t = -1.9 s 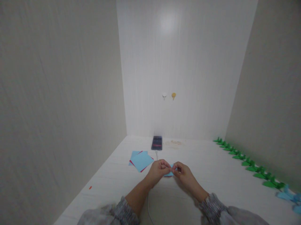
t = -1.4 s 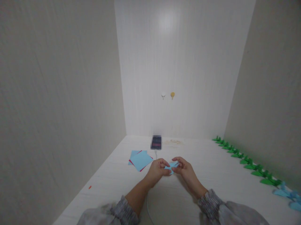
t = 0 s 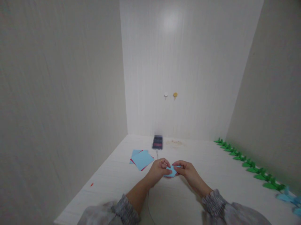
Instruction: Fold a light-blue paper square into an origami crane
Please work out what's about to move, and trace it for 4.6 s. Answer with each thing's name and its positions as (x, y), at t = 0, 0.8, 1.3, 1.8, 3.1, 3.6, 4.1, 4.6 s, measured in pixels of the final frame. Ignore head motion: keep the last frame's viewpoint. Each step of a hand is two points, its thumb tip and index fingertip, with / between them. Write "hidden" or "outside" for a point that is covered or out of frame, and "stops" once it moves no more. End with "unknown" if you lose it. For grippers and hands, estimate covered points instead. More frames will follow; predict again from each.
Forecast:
partly folded light-blue origami paper: (173, 171) (173, 165) (170, 166) (173, 169) (174, 166) (175, 167) (176, 164) (173, 164)
left hand: (173, 173)/(169, 167) (172, 168)/(167, 164) (172, 167)/(166, 162) (174, 171)/(168, 163) (172, 171)/(168, 161) (173, 171)/(168, 160) (171, 164)/(170, 163) (171, 163)/(171, 162)
right hand: (174, 167)/(173, 167) (174, 165)/(175, 170) (176, 161)/(175, 169) (177, 160)/(177, 171) (176, 163)/(177, 168) (175, 164)/(176, 170) (175, 164)/(176, 167) (175, 165)/(175, 165)

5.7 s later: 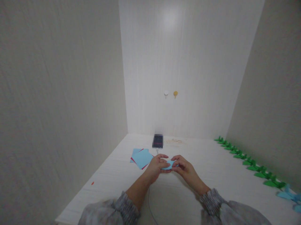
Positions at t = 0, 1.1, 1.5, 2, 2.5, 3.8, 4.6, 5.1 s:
left hand: (170, 164)/(167, 157) (171, 168)/(167, 158) (171, 166)/(168, 161) (173, 167)/(168, 161) (171, 166)/(166, 161) (172, 170)/(168, 163) (172, 173)/(169, 165) (172, 171)/(167, 159)
right hand: (173, 167)/(173, 169) (174, 164)/(175, 167) (174, 164)/(174, 167) (173, 164)/(175, 166) (174, 164)/(176, 165) (174, 165)/(177, 157) (174, 167)/(174, 158) (172, 169)/(171, 167)

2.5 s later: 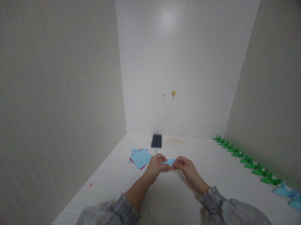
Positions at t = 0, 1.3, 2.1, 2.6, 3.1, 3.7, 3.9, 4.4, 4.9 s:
left hand: (171, 166)/(166, 160) (172, 170)/(168, 162) (171, 173)/(169, 164) (171, 170)/(166, 159) (170, 162)/(164, 153) (170, 167)/(171, 159) (169, 164)/(169, 158) (169, 165)/(167, 161) (171, 166)/(170, 164)
right hand: (173, 163)/(175, 164) (173, 164)/(176, 156) (173, 166)/(174, 158) (172, 168)/(170, 166) (172, 162)/(171, 167) (172, 170)/(170, 171) (173, 168)/(171, 169) (173, 173)/(169, 172) (173, 167)/(172, 170)

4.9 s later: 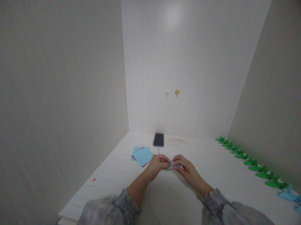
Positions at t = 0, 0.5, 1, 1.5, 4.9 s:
partly folded light-blue origami paper: (172, 165) (173, 162) (173, 163) (173, 162) (160, 157)
left hand: (172, 165)/(171, 163) (172, 165)/(173, 164) (172, 165)/(171, 164) (172, 165)/(169, 163) (158, 158)/(156, 155)

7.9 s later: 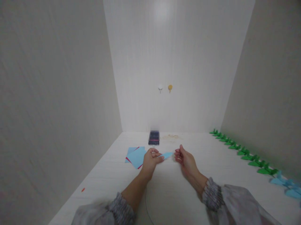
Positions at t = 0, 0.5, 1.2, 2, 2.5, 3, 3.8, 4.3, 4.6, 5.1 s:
left hand: (165, 158)/(158, 153) (169, 162)/(163, 153) (168, 160)/(163, 149) (168, 159)/(165, 151) (167, 155)/(164, 153) (166, 154)/(166, 157) (167, 155)/(168, 157) (168, 156)/(170, 161) (168, 156)/(170, 163) (167, 154)/(170, 159)
right hand: (180, 147)/(175, 151) (170, 155)/(171, 160) (172, 152)/(174, 157) (170, 155)/(171, 160) (168, 155)/(168, 156) (169, 154)/(168, 155) (167, 155)/(169, 156) (168, 155)/(171, 157) (169, 155)/(169, 157) (170, 155)/(169, 157)

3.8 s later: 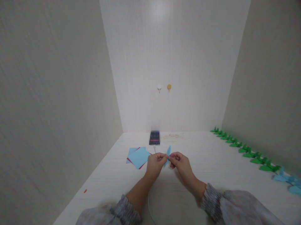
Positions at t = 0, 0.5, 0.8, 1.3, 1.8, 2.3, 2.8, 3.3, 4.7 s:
left hand: (167, 156)/(168, 158) (168, 157)/(171, 163) (169, 158)/(171, 164) (168, 156)/(171, 160) (168, 156)/(171, 158) (168, 158)/(166, 157) stops

